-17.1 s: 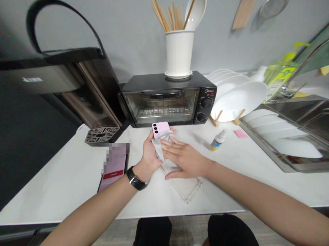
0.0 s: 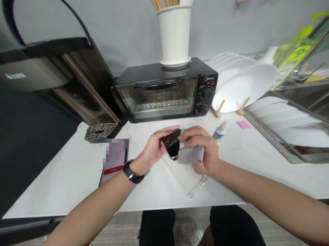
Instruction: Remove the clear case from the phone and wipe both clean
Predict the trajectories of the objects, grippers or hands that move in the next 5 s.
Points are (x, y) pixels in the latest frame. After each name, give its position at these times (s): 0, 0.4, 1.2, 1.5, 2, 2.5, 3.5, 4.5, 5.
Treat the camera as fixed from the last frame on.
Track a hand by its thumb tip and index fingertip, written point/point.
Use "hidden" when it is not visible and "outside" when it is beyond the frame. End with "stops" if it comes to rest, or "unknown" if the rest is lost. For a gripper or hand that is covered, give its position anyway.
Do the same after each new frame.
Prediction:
pink smartphone: (174, 143) (175, 140) (173, 133) (174, 137) (169, 131) (176, 138) (174, 136) (172, 136) (170, 136)
light gray cleaning cloth: (189, 152) (182, 147) (179, 135) (179, 141) (180, 128) (186, 135) (182, 135) (178, 137) (176, 142)
left hand: (173, 132)/(177, 128) (171, 131)/(176, 124) (162, 122)/(163, 114) (167, 126)/(169, 119) (161, 121)/(160, 112) (166, 123)/(167, 116) (166, 125)/(167, 119) (163, 128)/(165, 122) (162, 128)/(164, 122)
right hand: (189, 153)/(184, 150) (187, 153)/(178, 143) (179, 146)/(171, 141) (175, 164)/(170, 152) (169, 152)/(164, 144) (196, 139)/(177, 139) (179, 158)/(171, 150) (176, 151)/(170, 142) (184, 150)/(170, 138)

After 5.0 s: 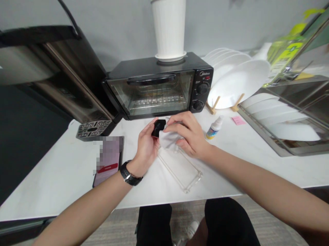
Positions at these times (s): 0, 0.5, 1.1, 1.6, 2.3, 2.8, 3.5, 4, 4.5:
light gray cleaning cloth: (170, 139) (175, 138) (172, 132) (170, 132) (171, 132) (178, 128) (172, 129) stops
right hand: (178, 146)/(164, 135) (176, 144)/(173, 140) (177, 127)/(173, 112) (172, 130)/(169, 118) (174, 128)/(167, 120) (182, 114)/(171, 122) (169, 129)/(172, 113) (177, 125)/(176, 117) (175, 125)/(173, 118)

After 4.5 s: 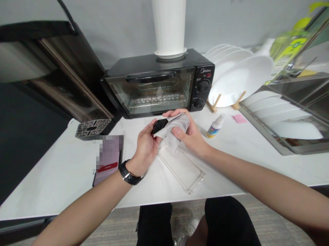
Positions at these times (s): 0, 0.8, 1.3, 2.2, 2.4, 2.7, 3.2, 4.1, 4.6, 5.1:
pink smartphone: (164, 127) (164, 129) (165, 128) (164, 127) (161, 125) (158, 124) (173, 133) (176, 144) stops
light gray cleaning cloth: (172, 129) (170, 129) (173, 126) (170, 130) (166, 130) (168, 130) (185, 126) hidden hidden hidden
left hand: (156, 125)/(158, 119) (155, 126)/(159, 121) (155, 125)/(159, 119) (153, 124)/(159, 117) (147, 118)/(154, 116) (123, 114)/(152, 117) (178, 139)/(171, 133) (175, 145)/(177, 141) (171, 143)/(173, 141) (171, 144)/(174, 141)
right hand: (176, 124)/(174, 117) (175, 122)/(171, 118) (176, 120)/(171, 116) (167, 141)/(164, 132) (169, 135)/(161, 127) (172, 132)/(164, 124) (183, 138)/(175, 115) unknown

